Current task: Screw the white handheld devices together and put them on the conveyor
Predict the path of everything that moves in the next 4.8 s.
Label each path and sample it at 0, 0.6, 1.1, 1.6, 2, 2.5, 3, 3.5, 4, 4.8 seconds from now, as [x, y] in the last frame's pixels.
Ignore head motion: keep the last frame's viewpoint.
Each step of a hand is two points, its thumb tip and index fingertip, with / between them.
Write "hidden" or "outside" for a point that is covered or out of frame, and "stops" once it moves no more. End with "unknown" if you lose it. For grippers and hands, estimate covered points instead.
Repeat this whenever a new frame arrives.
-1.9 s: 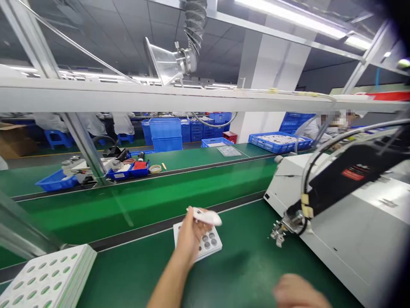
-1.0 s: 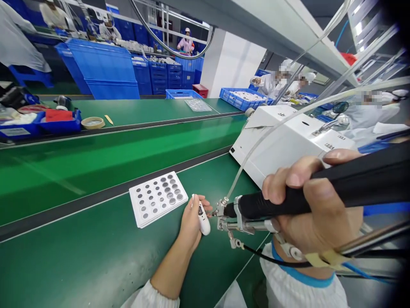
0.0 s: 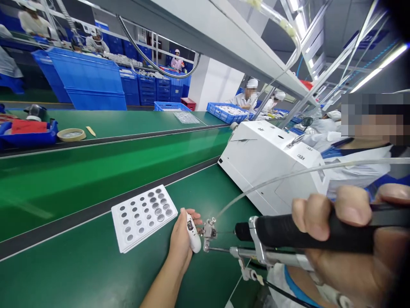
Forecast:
white handheld device: [193, 233] [193, 230] [194, 233] [115, 306] [109, 293] [104, 292] hidden outside outside outside
black electric screwdriver: [327, 231] [292, 218] [318, 200] [298, 134] stops
left hand: [185, 207]/[194, 211] [181, 207]/[193, 212] [183, 209]/[190, 213] [128, 247]/[148, 233] [125, 241]/[142, 224] [122, 241]/[143, 224] [50, 252]/[88, 235] [75, 247]/[98, 236] [81, 247]/[103, 235] [65, 253]/[108, 231]
right hand: [377, 221]/[380, 198] [290, 212]/[303, 201] [290, 199]/[302, 182] [238, 228]/[236, 212] [153, 197]/[152, 196] [151, 198]/[152, 196] [143, 202]/[139, 206] [106, 258]/[90, 272] [102, 265]/[84, 282] [97, 275]/[87, 283]

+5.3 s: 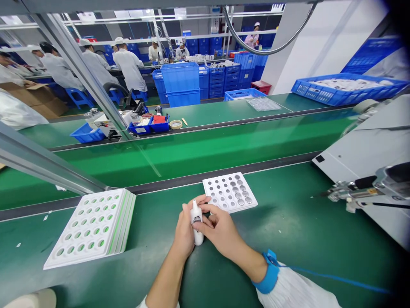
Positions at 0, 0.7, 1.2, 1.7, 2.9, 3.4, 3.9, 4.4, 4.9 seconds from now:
white handheld device: [197, 222] [209, 195] [241, 165] [267, 142] stops
white handheld device: [60, 187] hidden hidden hidden [159, 148] [319, 250] [299, 241] [287, 238] [284, 236]
black electric screwdriver: [384, 181] [384, 181] [384, 181] [384, 181] [384, 181] [384, 181] hidden hidden outside
left hand: [185, 202]/[204, 197] [188, 171]/[185, 167] unknown
right hand: [195, 225]/[197, 213] [199, 214]/[196, 200] unknown

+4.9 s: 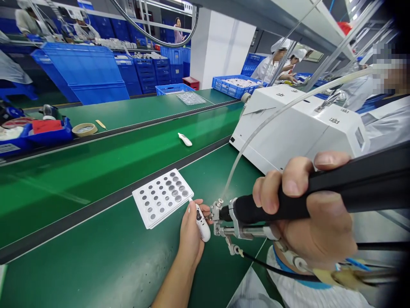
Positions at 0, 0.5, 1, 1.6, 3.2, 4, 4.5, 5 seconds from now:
white handheld device: [201, 222] [198, 222] [199, 223] [198, 223] [145, 261] [78, 283] [82, 278] [83, 284]
black electric screwdriver: [314, 192] [308, 200] [299, 196] [331, 214] [244, 163] stops
small round dark cover: hidden hidden hidden hidden hidden [140, 230] [130, 244] [139, 244]
left hand: [193, 200]/[201, 201] [193, 199]/[201, 200] [191, 200]/[200, 201] [186, 200]/[201, 200] [150, 227]/[161, 208] [110, 240]/[135, 218] [104, 240]/[136, 220] [106, 245]/[147, 211]

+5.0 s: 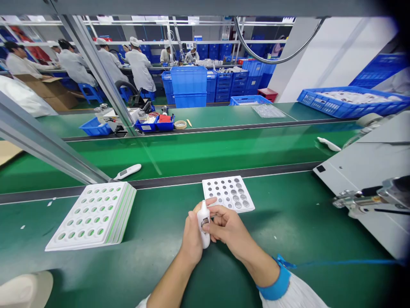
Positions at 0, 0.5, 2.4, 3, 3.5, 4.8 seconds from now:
white handheld device: [204, 225] [191, 172] [262, 154] stops
white handheld device: [128, 172] [128, 172] [275, 242] [273, 243] [271, 242] [231, 238]
black electric screwdriver: [388, 195] [388, 195] outside outside outside outside
left hand: [191, 208]/[214, 200] [192, 168]/[188, 158] [265, 218]/[263, 220] [262, 216]/[262, 220] [253, 211]/[261, 220] [220, 211]/[231, 207]
right hand: [201, 226]/[203, 215] [209, 215]/[207, 197] unknown

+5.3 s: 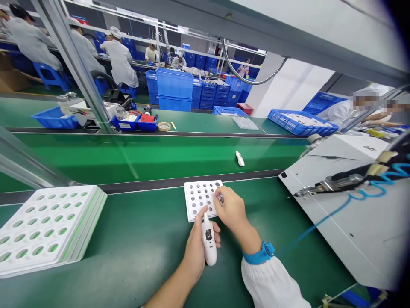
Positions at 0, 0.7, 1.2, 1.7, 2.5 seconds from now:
white handheld device: [209, 240] [176, 228] [177, 231] [176, 231] [162, 166]
small round dark cover: [220, 198] [179, 224] [178, 230] [177, 226] hidden
left hand: [199, 213]/[207, 207] [158, 208]/[178, 202] [164, 218]/[188, 208] [170, 209]/[181, 204] [167, 191]/[170, 187]
right hand: [217, 196]/[216, 195] [187, 230]/[179, 232] [178, 235]/[182, 220] [179, 230]/[181, 212] [165, 248]/[164, 248]

